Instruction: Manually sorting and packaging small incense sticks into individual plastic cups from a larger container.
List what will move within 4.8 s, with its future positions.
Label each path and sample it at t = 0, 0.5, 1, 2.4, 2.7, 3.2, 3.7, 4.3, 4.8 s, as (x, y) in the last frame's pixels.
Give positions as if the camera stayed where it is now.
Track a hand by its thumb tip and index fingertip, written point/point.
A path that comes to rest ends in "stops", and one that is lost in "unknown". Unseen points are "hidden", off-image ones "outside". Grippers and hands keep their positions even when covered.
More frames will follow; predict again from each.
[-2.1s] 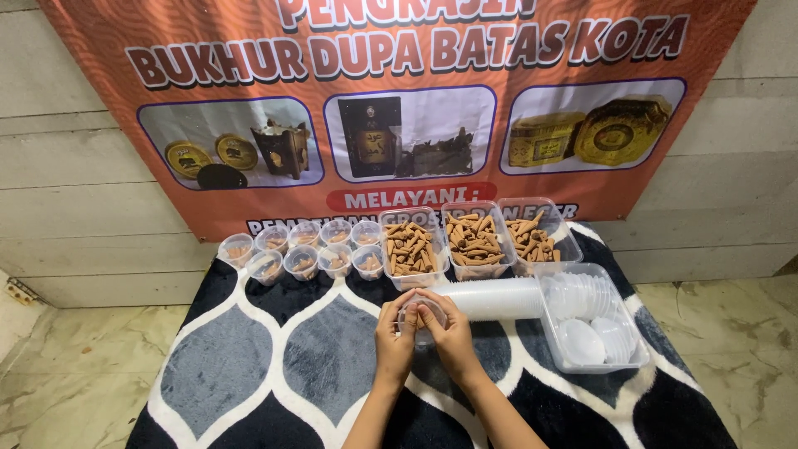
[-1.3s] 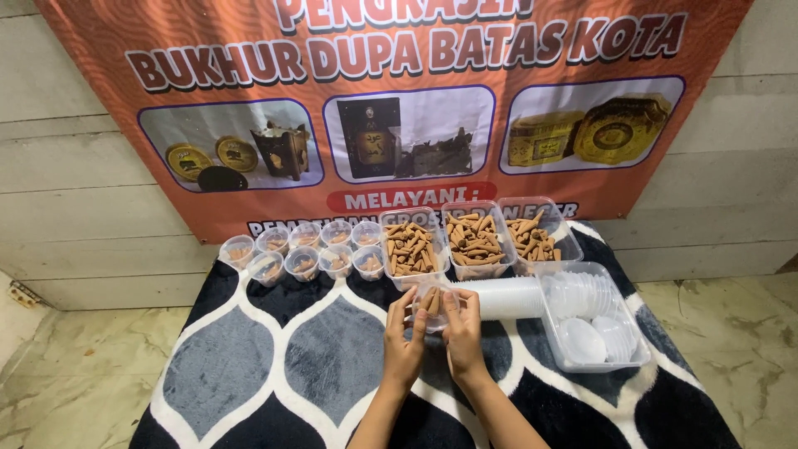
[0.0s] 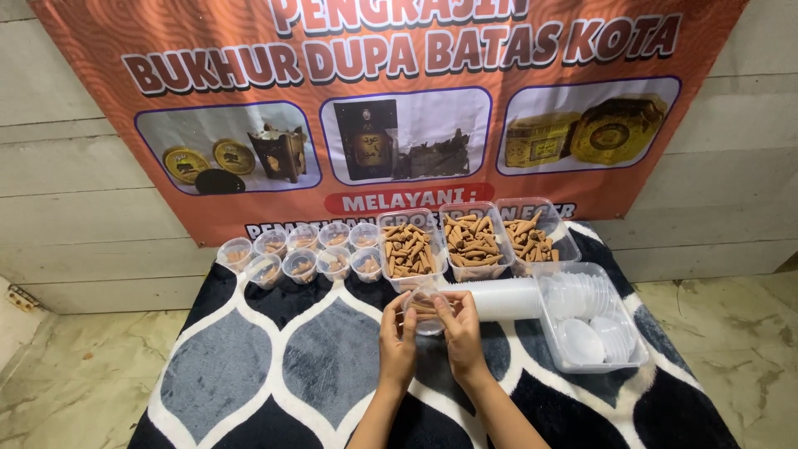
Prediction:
lidded clear plastic cup of incense cones: (428, 311) (422, 320) (428, 312) (424, 316) (427, 312) (420, 319) (428, 315) (407, 323) (425, 312)
right hand: (436, 300)/(440, 295) (416, 312)/(418, 295) (425, 305)/(432, 288) (422, 307)/(428, 291) (429, 305)/(438, 290) (420, 311)/(421, 292) (428, 304)/(429, 296) (412, 315)/(417, 303) (426, 305)/(428, 294)

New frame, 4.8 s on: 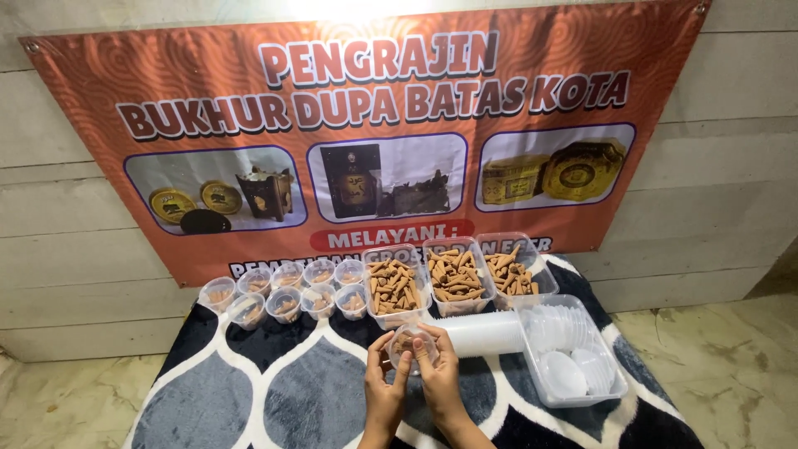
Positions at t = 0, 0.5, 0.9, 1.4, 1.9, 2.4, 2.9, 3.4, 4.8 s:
lidded clear plastic cup of incense cones: (411, 349) (392, 362) (401, 357) (395, 357) (405, 357) (420, 344) (401, 353) (406, 351) (399, 363)
left hand: (408, 354)/(395, 334) (385, 353)/(385, 338) (395, 348)/(390, 330) (381, 346)/(387, 331) (393, 345)/(397, 332) (412, 352)/(403, 334) (388, 345)/(390, 330) (394, 341)/(396, 328) (395, 346)/(395, 337)
right hand: (413, 341)/(414, 330) (396, 354)/(398, 336) (403, 350)/(403, 334) (402, 350)/(413, 344) (403, 352)/(408, 335) (419, 341)/(431, 322) (398, 353)/(406, 328) (404, 349)/(414, 331) (403, 355)/(401, 336)

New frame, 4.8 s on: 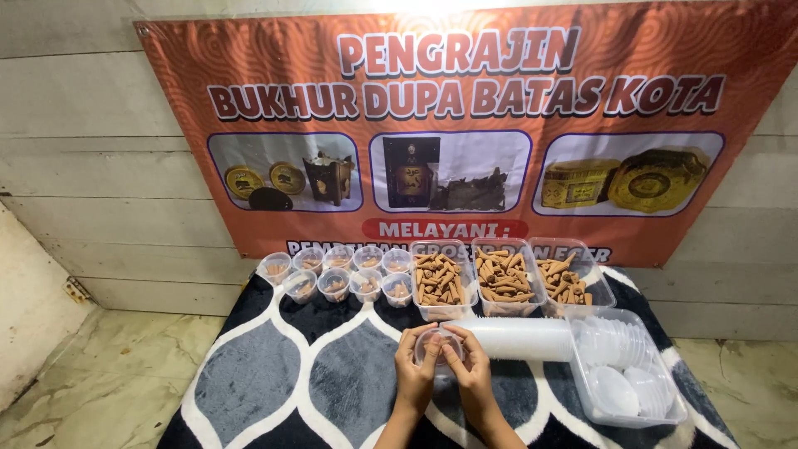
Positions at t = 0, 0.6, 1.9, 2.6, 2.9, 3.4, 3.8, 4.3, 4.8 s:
lidded clear plastic cup of incense cones: (439, 353) (447, 342) (400, 359) (298, 362) (268, 332) (262, 319) (263, 301) (260, 295) (262, 291)
left hand: (437, 337)/(438, 328) (441, 345)/(433, 325) (393, 349)/(386, 339) (295, 365)/(280, 354) (285, 335)/(248, 329) (281, 334)/(237, 333) (282, 322)/(241, 312) (269, 309)/(239, 304) (271, 309)/(242, 298)
right hand: (444, 347)/(443, 328) (454, 342)/(458, 323) (399, 370)/(404, 350) (364, 436)/(356, 402) (366, 436)/(359, 407) (363, 433)/(362, 408) (360, 429)/(359, 405) stops

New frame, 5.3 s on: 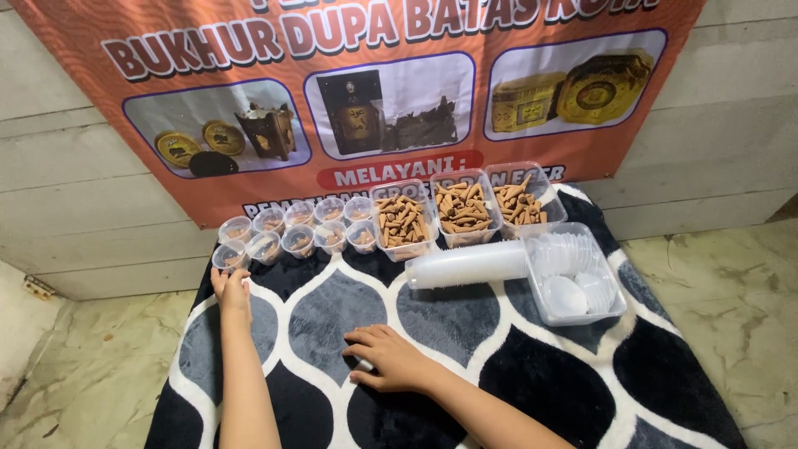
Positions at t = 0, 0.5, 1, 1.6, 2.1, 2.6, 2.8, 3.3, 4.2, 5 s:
open clear plastic cup: hidden hidden hidden (418, 272) (415, 271) (403, 277) (404, 276) (407, 283) (404, 277) (401, 270)
left hand: (247, 274)/(214, 266) (294, 288)/(263, 284) (425, 298)/(417, 263) (426, 290)/(421, 258) (424, 290)/(411, 260) (418, 296)/(392, 261) (418, 296)/(394, 262) (410, 293)/(393, 263) (404, 295)/(391, 260) (413, 286)/(388, 257)
right hand: (349, 379)/(343, 355) (358, 357)/(348, 354) (450, 277)/(436, 260) (432, 272)/(431, 263) (447, 273)/(434, 261) (450, 269)/(437, 263) (441, 261)/(435, 253) (387, 251)/(394, 236) (383, 251)/(405, 241) (414, 248)/(409, 247)

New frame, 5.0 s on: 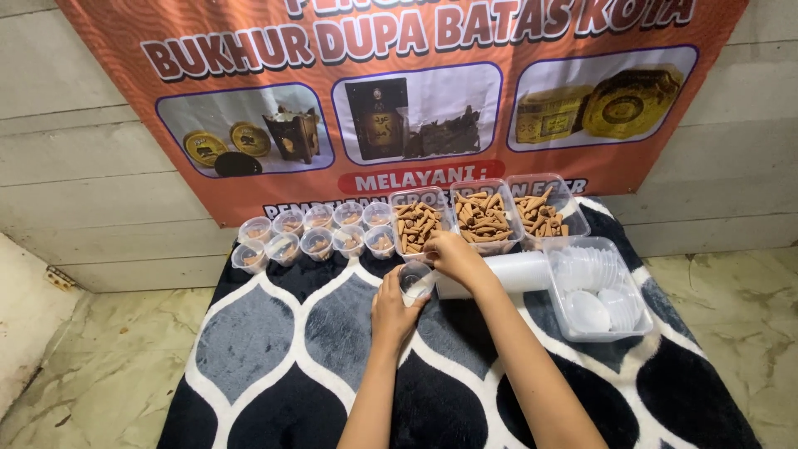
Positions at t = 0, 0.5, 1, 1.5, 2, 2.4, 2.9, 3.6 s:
small bunch of brown incense cones: (428, 252) (419, 262) hidden hidden hidden hidden hidden (416, 289)
left hand: (428, 298)/(402, 267) (427, 299)/(401, 267) (419, 302)/(399, 270) (411, 306)/(401, 272) (407, 303)/(401, 272) (411, 299)/(401, 272) (415, 305)/(403, 270) (426, 296)/(402, 268)
right hand: (429, 260)/(424, 258) (426, 265)/(418, 267) (419, 285)/(409, 289) (416, 299)/(406, 297) (409, 298)/(409, 302) (404, 298)/(404, 293) (404, 273)/(405, 264) (392, 257)/(423, 262)

